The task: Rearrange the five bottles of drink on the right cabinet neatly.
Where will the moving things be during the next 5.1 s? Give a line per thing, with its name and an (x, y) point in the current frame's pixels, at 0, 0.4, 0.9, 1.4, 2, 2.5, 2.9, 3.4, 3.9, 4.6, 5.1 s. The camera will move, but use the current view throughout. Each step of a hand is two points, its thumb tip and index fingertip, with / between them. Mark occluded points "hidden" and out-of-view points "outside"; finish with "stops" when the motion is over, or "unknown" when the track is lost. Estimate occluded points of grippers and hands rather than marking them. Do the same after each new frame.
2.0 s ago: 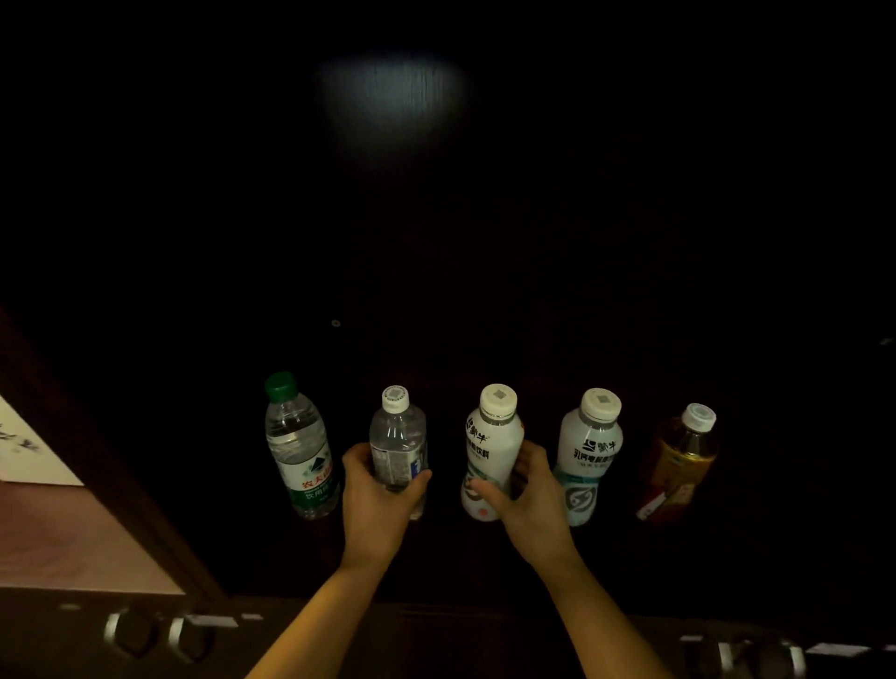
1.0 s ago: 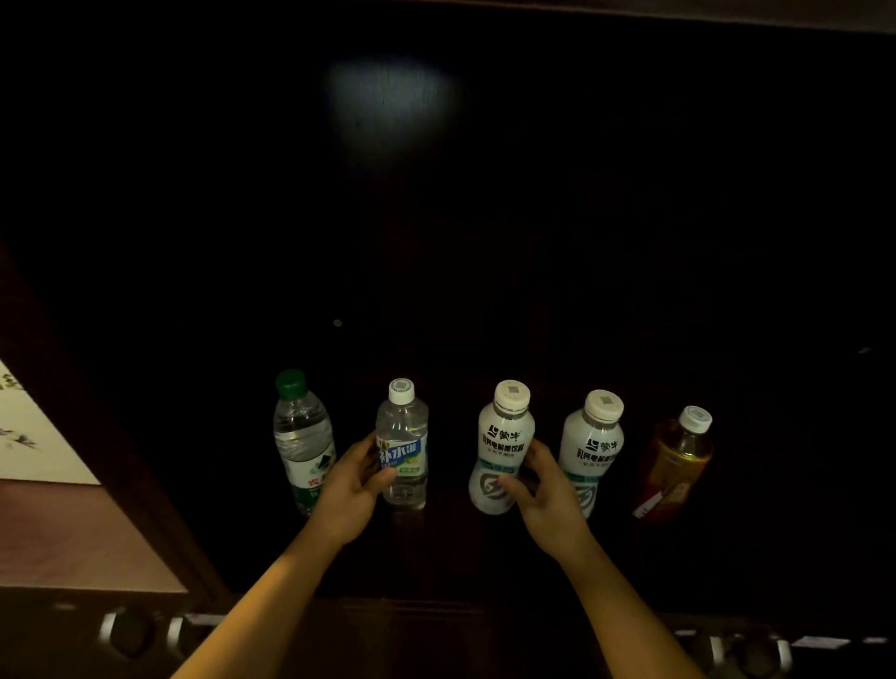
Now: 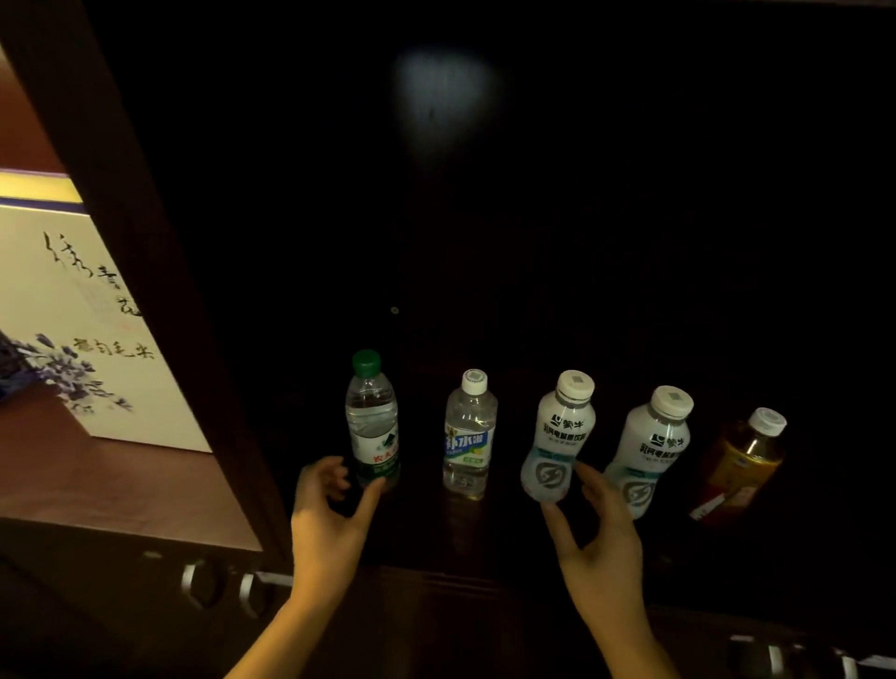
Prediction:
green-capped water bottle: (372, 420) (372, 420) (374, 419) (376, 419) (406, 421) stops
white bottle with teal band: (559, 437) (559, 437) (559, 437) (559, 437) (559, 437) (559, 437) (559, 437) (551, 438) (510, 438) stops
left hand: (382, 489)/(345, 460) (407, 471)/(347, 427) (389, 454)/(355, 426) (381, 451)/(367, 409) (404, 456)/(395, 409) (409, 456)/(400, 408) stops
right hand: (545, 512)/(574, 465) (466, 484)/(511, 428) (464, 451)/(491, 409) (477, 451)/(488, 409) (465, 453)/(479, 410) (471, 465)/(492, 427) (550, 481)/(592, 449) (536, 472)/(555, 436) (497, 471)/(518, 431) (635, 509)/(674, 477) (621, 482)/(643, 445)

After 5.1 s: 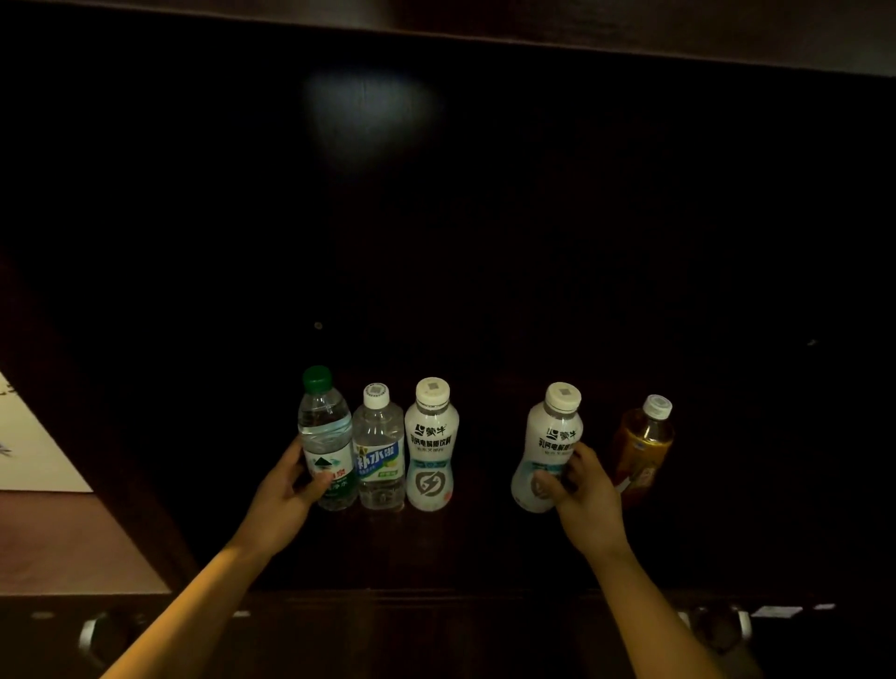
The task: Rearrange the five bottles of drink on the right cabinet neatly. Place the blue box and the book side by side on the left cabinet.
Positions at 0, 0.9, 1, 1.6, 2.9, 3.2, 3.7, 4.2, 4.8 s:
white bottle with teal band: (549, 448) (483, 449) (485, 449) (485, 449) (485, 449) (485, 449) (485, 449) (485, 449) hidden
amber tea bottle: (640, 451) (640, 451) (640, 451) (640, 452) (536, 460) (533, 468) (533, 468) (533, 468) hidden
left hand: (331, 476)/(322, 431) (330, 476)/(322, 429) (329, 476)/(322, 430) (331, 477)/(330, 434) (335, 483)/(312, 427) (329, 490)/(296, 437) (216, 597)/(204, 514) outside outside
right hand: (537, 477)/(557, 439) (485, 490)/(523, 444) (524, 506)/(544, 480) (620, 478)/(647, 437) (519, 490)/(576, 443) (533, 514)/(597, 462) (450, 611)/(501, 512) outside/(140, 549) outside

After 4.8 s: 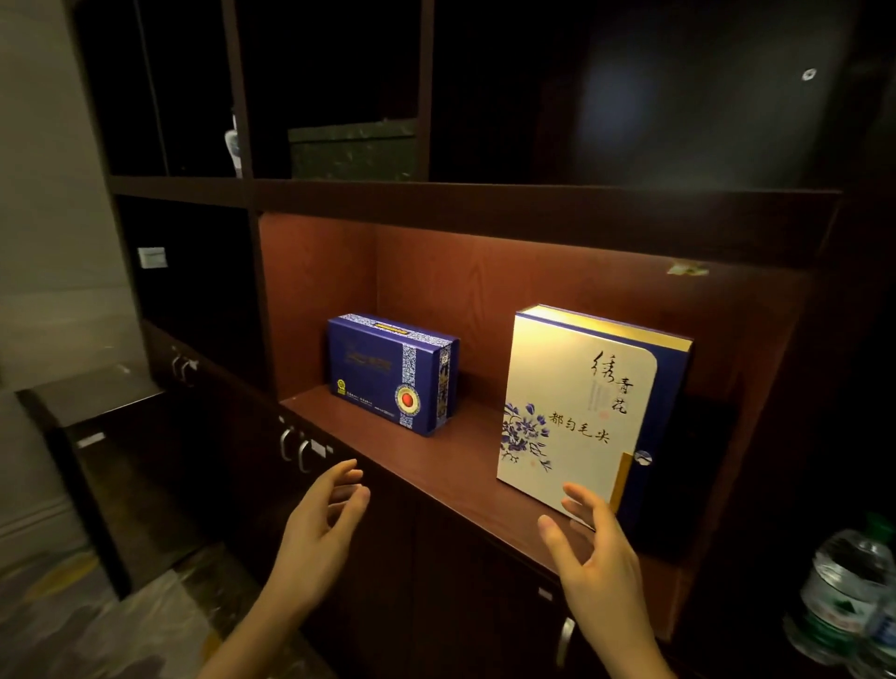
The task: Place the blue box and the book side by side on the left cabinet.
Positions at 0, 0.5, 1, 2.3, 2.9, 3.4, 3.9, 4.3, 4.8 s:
blue box with patterned stripe: (391, 374) (391, 374) (391, 374) (394, 372) (430, 387) (435, 389) (437, 396) (434, 391) (441, 393)
left hand: (362, 489)/(355, 457) (333, 432)/(330, 411) (333, 378)/(327, 367) (349, 344)/(352, 341) (384, 354)/(385, 352) (389, 357)/(390, 354) (390, 360)/(391, 356) (390, 357)/(393, 351) (394, 357)/(397, 351)
right hand: (539, 521)/(563, 485) (441, 442)/(462, 418) (417, 386)/(439, 374) (433, 381)/(449, 375) (473, 402)/(493, 395) (479, 405)/(499, 402) (590, 425)/(644, 441) (599, 427)/(664, 444) (597, 425)/(651, 436)

